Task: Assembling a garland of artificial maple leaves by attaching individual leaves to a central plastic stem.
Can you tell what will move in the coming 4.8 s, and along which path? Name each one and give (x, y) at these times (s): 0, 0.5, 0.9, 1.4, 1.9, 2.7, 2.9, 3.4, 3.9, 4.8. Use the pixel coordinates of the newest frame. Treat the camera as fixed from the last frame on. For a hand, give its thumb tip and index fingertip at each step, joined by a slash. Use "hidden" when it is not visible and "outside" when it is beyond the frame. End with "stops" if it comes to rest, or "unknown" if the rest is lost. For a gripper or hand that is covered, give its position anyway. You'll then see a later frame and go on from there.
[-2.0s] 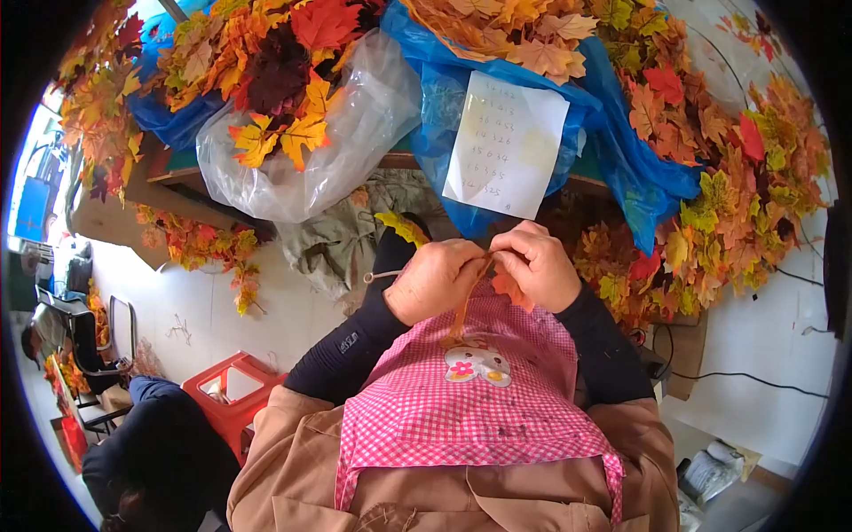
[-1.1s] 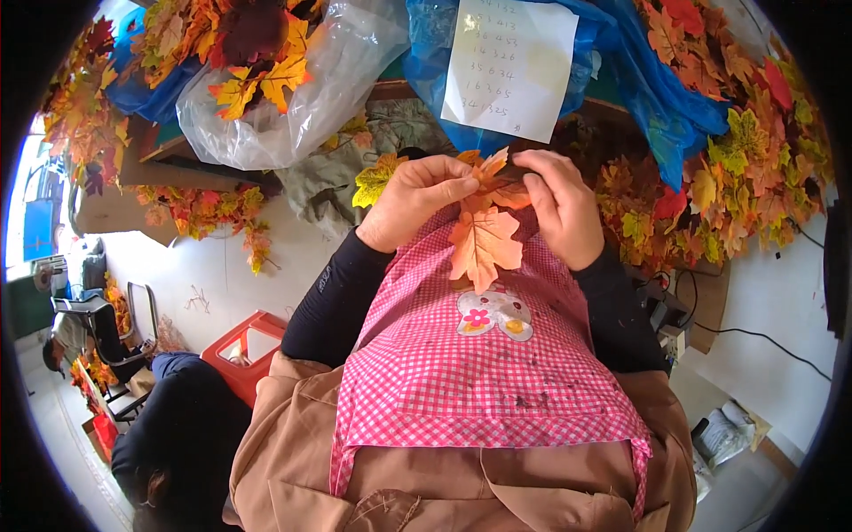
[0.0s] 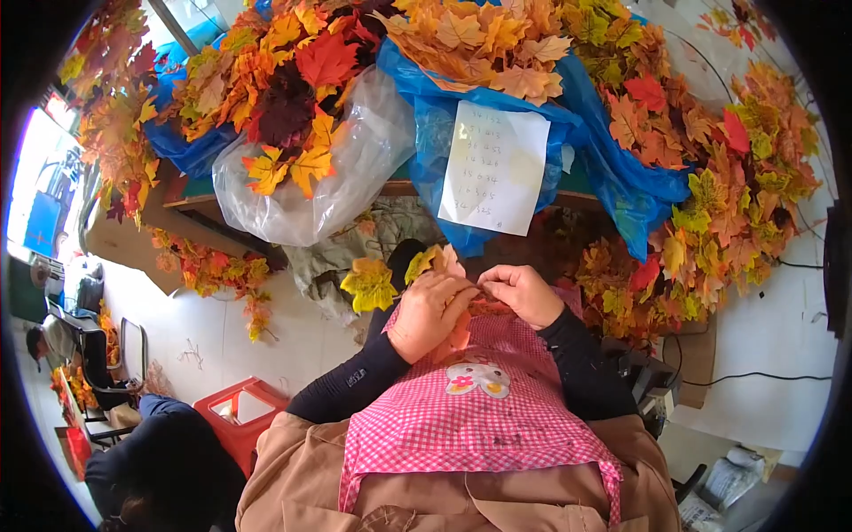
maple leaf garland on plastic stem: (433, 290) (432, 300) (442, 305) (445, 311) (443, 306) (474, 293) (456, 292) (458, 272) (462, 272) (467, 276)
peach-orange maple leaf sprig: (466, 319) (463, 329) (482, 332) (476, 325) (474, 319) (495, 337) (486, 333) (466, 298) (477, 299) (483, 304)
yellow-green maple leaf sprig: hidden hidden hidden (612, 68) (651, 7) (537, 317) (517, 302) (520, 272) (514, 258) (515, 262)
left hand: (468, 297)/(473, 283) (465, 293)/(471, 282) (474, 308)/(480, 298) (468, 300)/(472, 295) (469, 298)/(471, 290) (496, 313)/(507, 306) (483, 315)/(493, 309) (481, 253)/(485, 248) (488, 251)/(491, 247) (493, 253)/(497, 251)
right hand: (485, 284)/(476, 286) (479, 290)/(473, 285) (494, 298)/(488, 301) (623, 62)/(621, 64) (651, 37)/(643, 35) (522, 287)/(523, 283) (517, 271)/(512, 270) (524, 247)/(524, 246) (516, 243)/(516, 237) (517, 243)/(516, 240)

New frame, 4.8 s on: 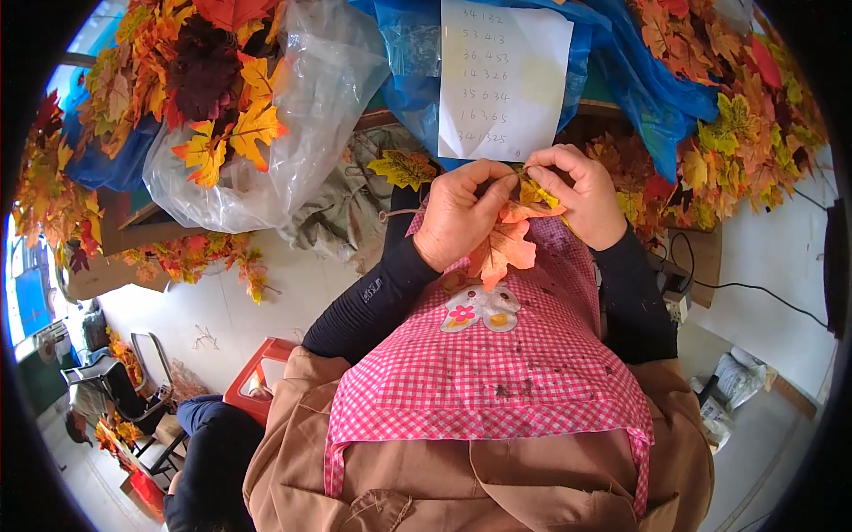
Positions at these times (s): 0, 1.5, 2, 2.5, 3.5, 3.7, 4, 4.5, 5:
maple leaf garland on plastic stem: (479, 213) (490, 247) (487, 242) (477, 239) (484, 242) (479, 221) (481, 222) (467, 260) (460, 236)
peach-orange maple leaf sprig: (505, 245) (499, 269) (482, 274) (475, 253) (470, 270) (469, 193) (460, 203) hidden hidden
yellow-green maple leaf sprig: (537, 192) (531, 200) (518, 184) (507, 178) (511, 194) (528, 194) (539, 194) (465, 292) (468, 257)
left hand: (508, 183)/(511, 178) (516, 234)/(520, 233) (512, 228)/(520, 219) (471, 221)/(489, 200) (468, 209)/(470, 196) (456, 235)/(461, 221) (511, 239)/(522, 216) (477, 249)/(486, 235) (462, 207)/(460, 194)
right hand: (536, 169)/(534, 164) (543, 188)/(518, 159) (549, 210)/(548, 192) (546, 188)/(532, 156) (532, 226)/(519, 232) (535, 200)/(526, 211) (533, 211)/(528, 225) (504, 232)/(486, 209) (497, 238)/(499, 206)

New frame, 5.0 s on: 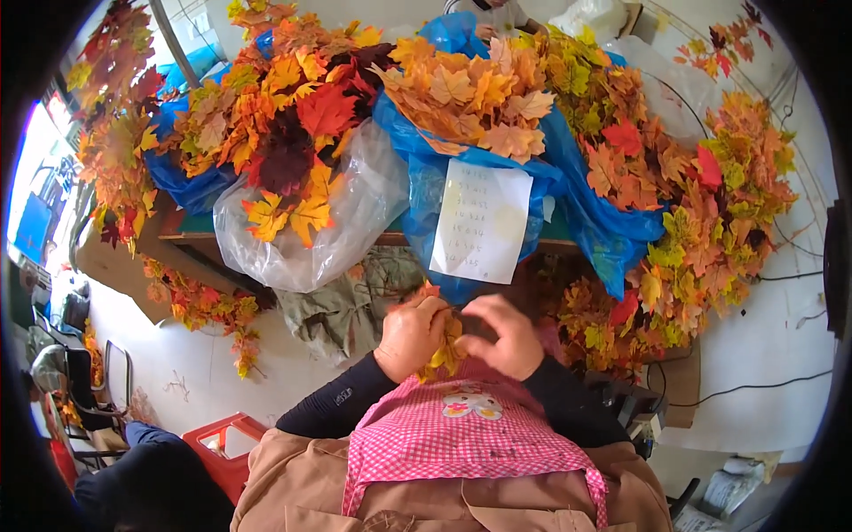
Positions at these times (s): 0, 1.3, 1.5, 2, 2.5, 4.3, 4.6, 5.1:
maple leaf garland on plastic stem: (439, 335) (415, 337) (415, 336) (419, 334) (417, 336) (443, 332) stops
orange maple leaf sprig: hidden hidden hidden (653, 187) (646, 195) (492, 330) stops
left hand: (444, 313)/(444, 303) (455, 355)/(454, 352) (452, 355)/(451, 352) (452, 357)/(452, 352) (456, 355)/(457, 351) (465, 314)/(467, 310) stops
right hand: (466, 337)/(470, 312) (603, 197)/(605, 184) (608, 216)/(604, 212) (666, 179)/(664, 168) (643, 198)/(656, 195) (487, 302)/(481, 296) stops

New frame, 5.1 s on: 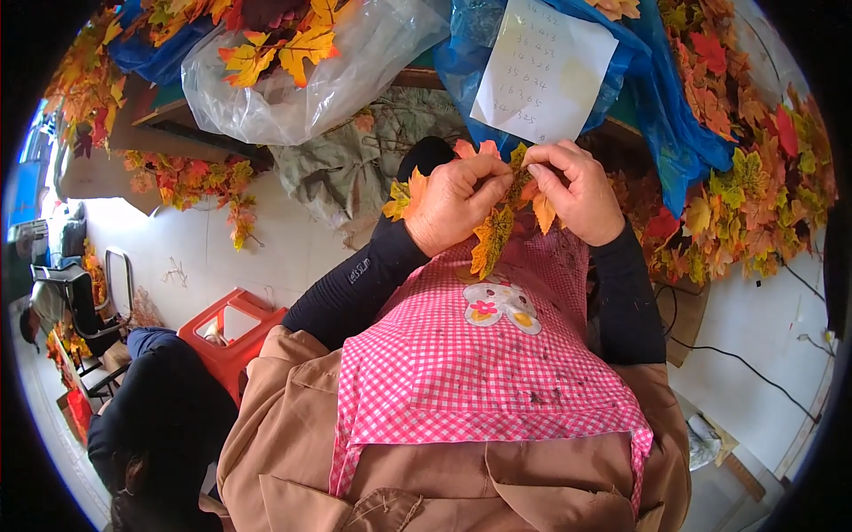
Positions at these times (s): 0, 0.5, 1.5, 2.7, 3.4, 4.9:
maple leaf garland on plastic stem: (473, 202) (473, 200) (479, 202) (469, 200) (469, 204) (446, 194)
orange maple leaf sprig: (541, 209) (533, 210) (536, 204) (522, 212) (489, 241) (471, 245)
left hand: (505, 183)/(507, 180) (506, 185)/(506, 181) (506, 176)/(508, 174) (499, 188)/(502, 183) (479, 200)/(482, 199) (485, 197)/(485, 191)
right hand: (538, 169)/(532, 160) (529, 173)/(525, 166) (539, 166)/(534, 159) (525, 178)/(522, 170) (522, 218)/(512, 206) (506, 193)/(503, 181)

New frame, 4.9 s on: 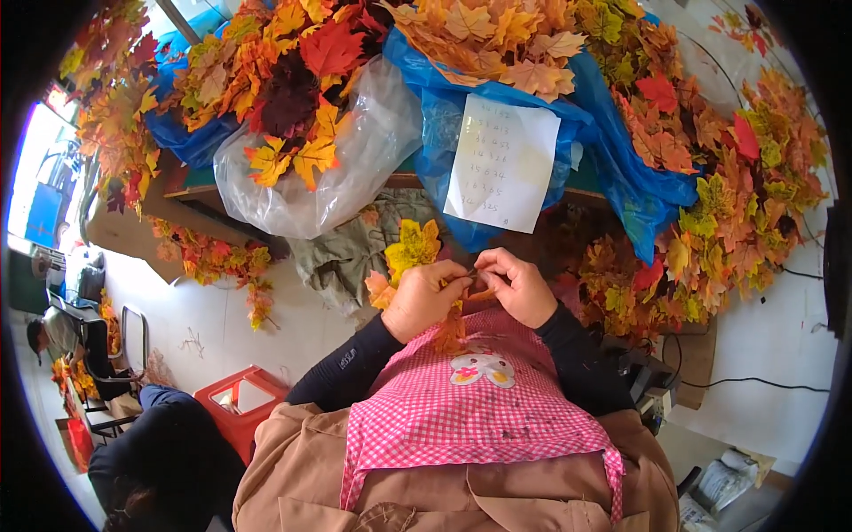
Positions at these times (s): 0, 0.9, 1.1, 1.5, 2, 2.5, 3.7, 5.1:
maple leaf garland on plastic stem: (433, 282) (415, 283) (407, 287) (400, 291) (385, 296) (391, 299) (432, 280) (423, 273)
orange maple leaf sprig: (455, 323) (475, 312) (464, 318) (452, 322) (435, 321) (442, 326) (462, 312) (458, 312)
red maple leaf sprig: (332, 49) (332, 49) (332, 49) (332, 49) (347, 41) (329, 61) (501, 289) hidden
left hand: (465, 281)/(466, 276) (467, 288)/(470, 287) (460, 295)/(462, 294) (453, 302)/(454, 302) (431, 306)/(433, 303) (435, 312)/(439, 309) (466, 267)/(472, 261) (461, 273)/(463, 268)
right hand: (484, 276)/(480, 266) (554, 175)/(550, 176) (480, 163)/(479, 164) (343, 97)/(337, 93) (338, 76)/(330, 75) (313, 27)/(313, 25) (495, 252)/(492, 247) (482, 264)/(475, 257)

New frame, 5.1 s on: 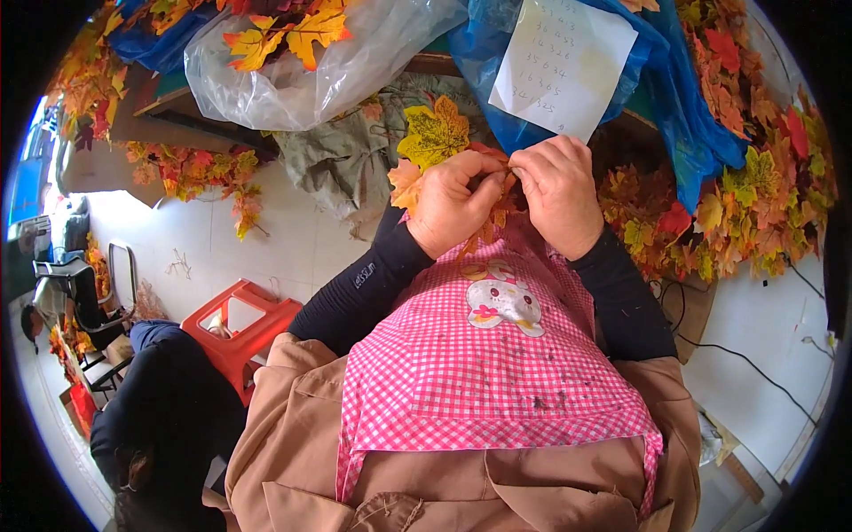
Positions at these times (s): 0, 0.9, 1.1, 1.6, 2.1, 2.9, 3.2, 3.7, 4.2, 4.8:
maple leaf garland on plastic stem: (450, 173) (438, 185) (442, 191) (429, 175) (428, 182) (349, 177) (403, 219) (320, 219) (378, 215) (422, 191)
orange maple leaf sprig: (490, 223) (457, 243) (457, 241) (444, 241) (429, 241) hidden hidden hidden hidden hidden
red maple leaf sprig: hidden (508, 249) (510, 253) (486, 249) (488, 252) (414, 243) (442, 279) (387, 267) (420, 263) hidden
yellow-green maple leaf sprig: hidden hidden hidden hidden hidden hidden hidden hidden (682, 8) outside
left hand: (497, 177)/(500, 171) (471, 204)/(474, 206) (467, 208)/(470, 204) (473, 197)/(473, 179) (480, 181)/(481, 173) (389, 187)/(404, 166) (425, 213)/(438, 196) (347, 204)/(355, 193) (439, 207)/(441, 205) (485, 210)/(486, 207)
right hand: (525, 170)/(519, 161) (517, 220)/(510, 207) (526, 191)/(515, 177) (522, 174)/(513, 162) (514, 194)/(512, 182) (536, 194)/(536, 190) (677, 217)/(693, 212) (570, 166)/(571, 162) (579, 209)/(580, 196) outside

